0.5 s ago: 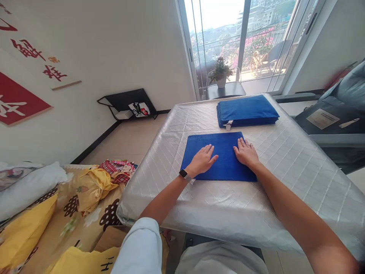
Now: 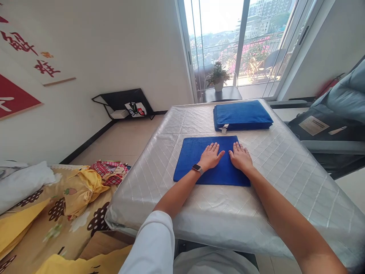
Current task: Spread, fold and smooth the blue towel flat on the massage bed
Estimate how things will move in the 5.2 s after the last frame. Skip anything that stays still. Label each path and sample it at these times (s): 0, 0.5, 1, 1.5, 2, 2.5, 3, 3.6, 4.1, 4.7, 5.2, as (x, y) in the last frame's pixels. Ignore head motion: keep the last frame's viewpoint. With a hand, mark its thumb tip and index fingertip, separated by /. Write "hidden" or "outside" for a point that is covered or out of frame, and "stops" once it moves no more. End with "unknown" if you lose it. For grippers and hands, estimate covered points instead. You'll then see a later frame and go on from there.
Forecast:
left hand: (223, 153)/(219, 146) (195, 150)/(189, 145) (195, 150)/(189, 145) (195, 150)/(188, 144) (237, 148)/(234, 142) (214, 144)/(211, 138) (196, 142)/(190, 138) (196, 142)/(190, 138) (196, 142)/(192, 136) (231, 148)/(225, 142) (194, 150)/(187, 144)
right hand: (230, 151)/(234, 144) (230, 151)/(235, 144) (229, 144)/(232, 137) (229, 143)/(233, 137) (231, 145)/(233, 138) (230, 143)/(233, 137) (230, 143)/(234, 137) (231, 144)/(235, 138) (231, 148)/(234, 142) stops

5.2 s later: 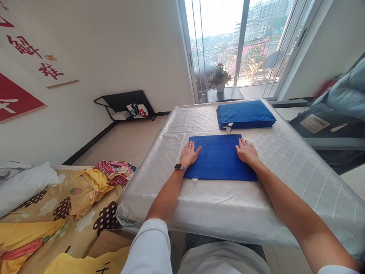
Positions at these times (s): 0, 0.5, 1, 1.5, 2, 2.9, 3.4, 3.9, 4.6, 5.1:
left hand: (200, 147)/(192, 143) (200, 147)/(193, 142) (198, 141)/(199, 137) unknown
right hand: (236, 146)/(240, 140) (237, 148)/(240, 141) (238, 157)/(241, 149) (238, 157)/(241, 149) (238, 157)/(241, 149) (238, 157)/(241, 149) (238, 157)/(242, 148) (242, 173)/(245, 162) (246, 177)/(243, 164) (244, 175)/(246, 164)

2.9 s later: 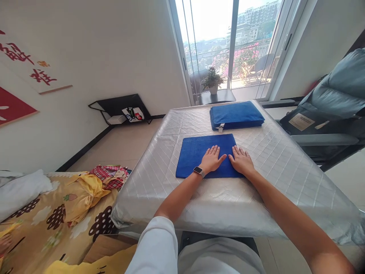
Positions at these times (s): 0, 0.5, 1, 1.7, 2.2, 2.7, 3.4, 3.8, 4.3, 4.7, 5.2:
left hand: (225, 156)/(220, 148) (193, 162)/(187, 154) (194, 162)/(188, 154) (246, 172)/(239, 159) (203, 169)/(198, 159) (194, 172)/(188, 161) (194, 173)/(187, 161) (194, 173)/(187, 162) (194, 174)/(187, 162) (203, 168)/(196, 157) (229, 159)/(224, 150)
right hand: (230, 155)/(232, 147) (230, 155)/(233, 147) (234, 170)/(237, 160) (237, 174)/(235, 162) stops

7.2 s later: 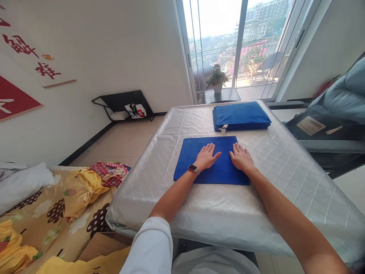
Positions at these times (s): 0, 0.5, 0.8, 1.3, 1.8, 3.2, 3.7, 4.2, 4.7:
left hand: (219, 154)/(214, 146) (196, 150)/(190, 145) (196, 151)/(189, 145) (194, 151)/(188, 145) (221, 149)/(217, 143) (197, 144)/(192, 139) (222, 143)/(217, 137) (209, 145)/(204, 140) (195, 146)/(188, 141)
right hand: (230, 153)/(234, 145) (230, 153)/(234, 146) (228, 144)/(231, 138) stops

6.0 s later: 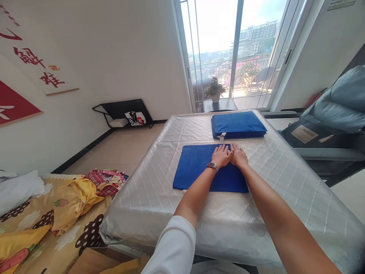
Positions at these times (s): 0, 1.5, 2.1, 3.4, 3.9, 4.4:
left hand: (233, 151)/(229, 146) (207, 149)/(201, 144) (208, 156)/(201, 150) (200, 156)/(193, 150) (228, 168)/(224, 159) (194, 171)/(188, 162)
right hand: (228, 151)/(231, 144) (227, 155)/(231, 148) (227, 155)/(231, 149) (228, 164)/(233, 156) stops

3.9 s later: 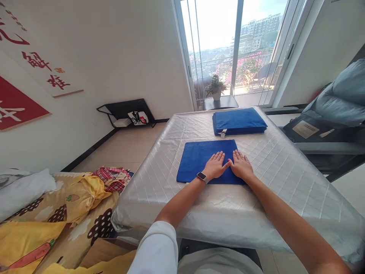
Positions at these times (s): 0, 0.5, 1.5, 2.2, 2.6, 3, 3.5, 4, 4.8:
left hand: (229, 163)/(225, 154) (197, 166)/(191, 158) (228, 176)/(224, 163) (195, 178)/(189, 166) (192, 178)/(186, 167) (193, 179)/(187, 167) (191, 178)/(186, 166) (237, 165)/(234, 155) (195, 159)/(189, 153)
right hand: (230, 160)/(234, 152) (230, 159)/(234, 151) (231, 173)/(236, 163) (231, 173)/(236, 163) (234, 175)/(237, 164) (233, 172)/(237, 162) (231, 166)/(235, 157) stops

